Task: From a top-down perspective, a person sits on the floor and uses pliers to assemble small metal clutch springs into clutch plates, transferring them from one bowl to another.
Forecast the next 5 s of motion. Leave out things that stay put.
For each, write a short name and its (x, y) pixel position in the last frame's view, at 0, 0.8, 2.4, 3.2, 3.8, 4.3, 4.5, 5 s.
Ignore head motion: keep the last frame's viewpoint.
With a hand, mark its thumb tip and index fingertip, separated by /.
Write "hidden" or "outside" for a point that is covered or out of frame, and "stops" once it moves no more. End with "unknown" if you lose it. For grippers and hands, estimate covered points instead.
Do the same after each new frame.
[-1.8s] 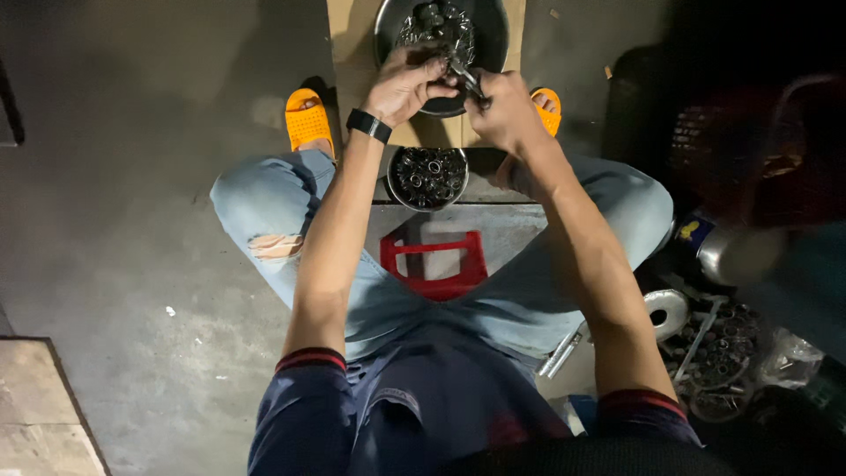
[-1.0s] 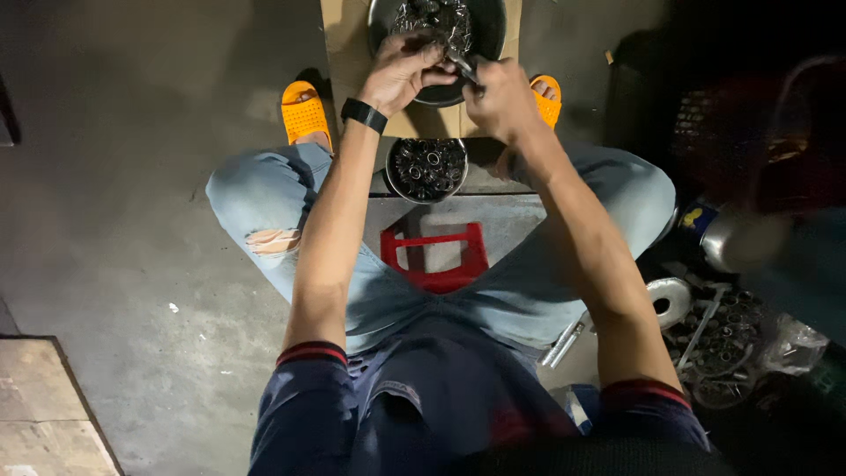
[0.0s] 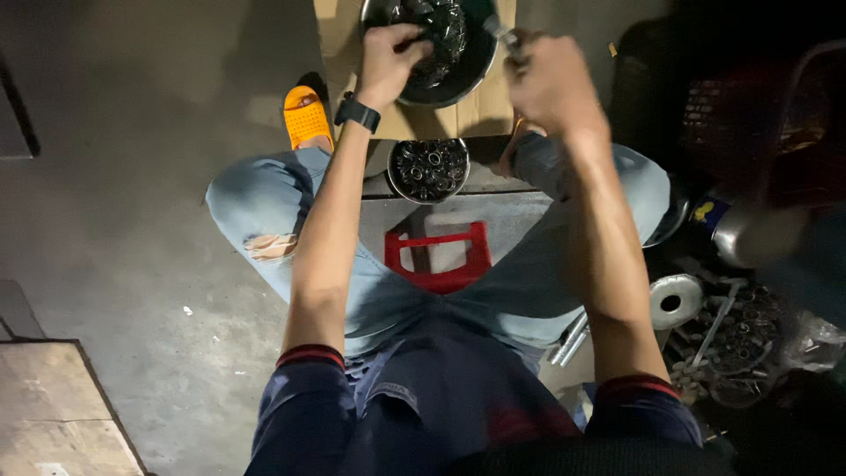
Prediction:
metal pliers: (509, 44) (566, 14) hidden (521, 31) (450, 83) (456, 80) stops
stack of small metal clutch rings: hidden hidden hidden (427, 35) (415, 63) (421, 64) stops
left hand: (438, 45)/(440, 32) (417, 38)/(429, 28) (468, 190)/(470, 177) (440, 32)/(440, 26) (426, 80)/(419, 45) (415, 63)/(430, 53) (424, 66)/(434, 59) (427, 65)/(439, 53)
right hand: (514, 76)/(515, 91) (548, 23)/(560, 53) (575, 76)/(592, 82) (515, 61)/(545, 84) (452, 99)/(466, 110) (460, 97)/(472, 102) (460, 98)/(474, 104) (466, 100)/(474, 110)

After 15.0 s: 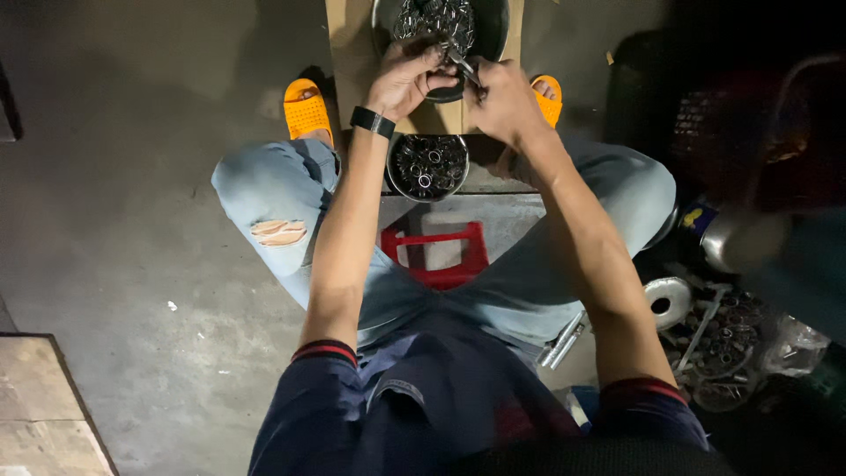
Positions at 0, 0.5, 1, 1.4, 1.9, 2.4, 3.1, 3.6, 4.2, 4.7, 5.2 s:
metal pliers: (468, 73) (469, 72) (467, 73) (466, 75) (524, 29) (544, 26) (589, 9) hidden hidden (603, 20) (569, 16)
stack of small metal clutch rings: (440, 50) (440, 51) (438, 47) (431, 48) (428, 36) (427, 48) (426, 70) hidden hidden hidden hidden
left hand: (446, 54)/(454, 43) (446, 51)/(449, 30) (448, 54)/(454, 44) (446, 56)/(451, 48) (426, 43)/(433, 32) (410, 64)/(430, 16) (431, 100)/(421, 44) (417, 193)/(422, 187) (473, 140)/(472, 149) (447, 41)/(451, 26) (447, 57)/(449, 11)
right hand: (472, 92)/(480, 101) (471, 91)/(478, 96) (474, 92)/(479, 96) (472, 93)/(477, 97) (519, 57)/(538, 80) (539, 46)/(547, 56) (567, 31)/(560, 46) unknown

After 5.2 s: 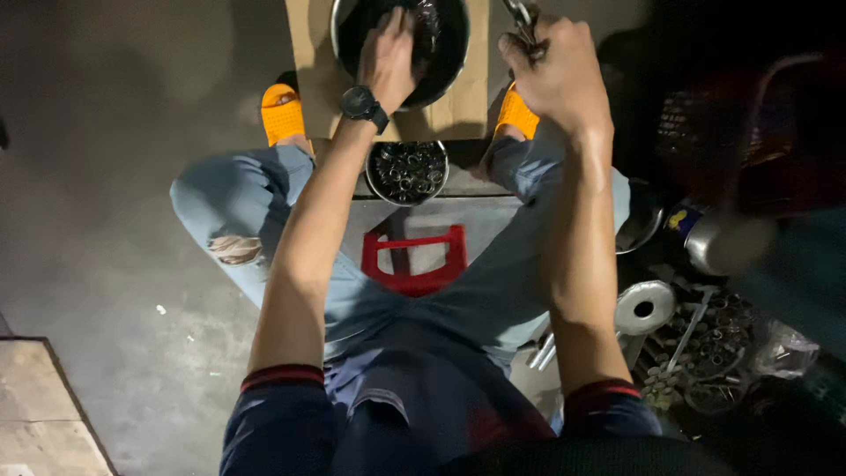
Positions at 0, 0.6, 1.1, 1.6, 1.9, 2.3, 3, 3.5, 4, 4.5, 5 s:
metal pliers: (525, 25) (426, 63) (430, 65) (432, 69) (435, 72) (432, 73) (436, 74) (432, 72) stops
stack of small metal clutch rings: hidden (396, 33) (394, 49) (398, 51) stops
left hand: (414, 65)/(413, 18) (403, 52)/(397, 15) (389, 44)/(400, 31) (396, 48)/(410, 35) (407, 52)/(415, 44) (404, 51)/(415, 34) (407, 54)/(418, 44) (406, 50)/(415, 39) (403, 47)/(412, 34) (403, 50)/(412, 36) (407, 49)/(416, 42)
right hand: (501, 49)/(521, 75) (428, 79)/(432, 86) (433, 83)/(441, 86) (434, 88)/(448, 96) (442, 91)/(458, 94) (436, 93)/(447, 102) (441, 92)/(454, 103) (437, 93)/(446, 104) (430, 88)/(440, 94) (434, 95)/(443, 108) (439, 91)/(440, 100)

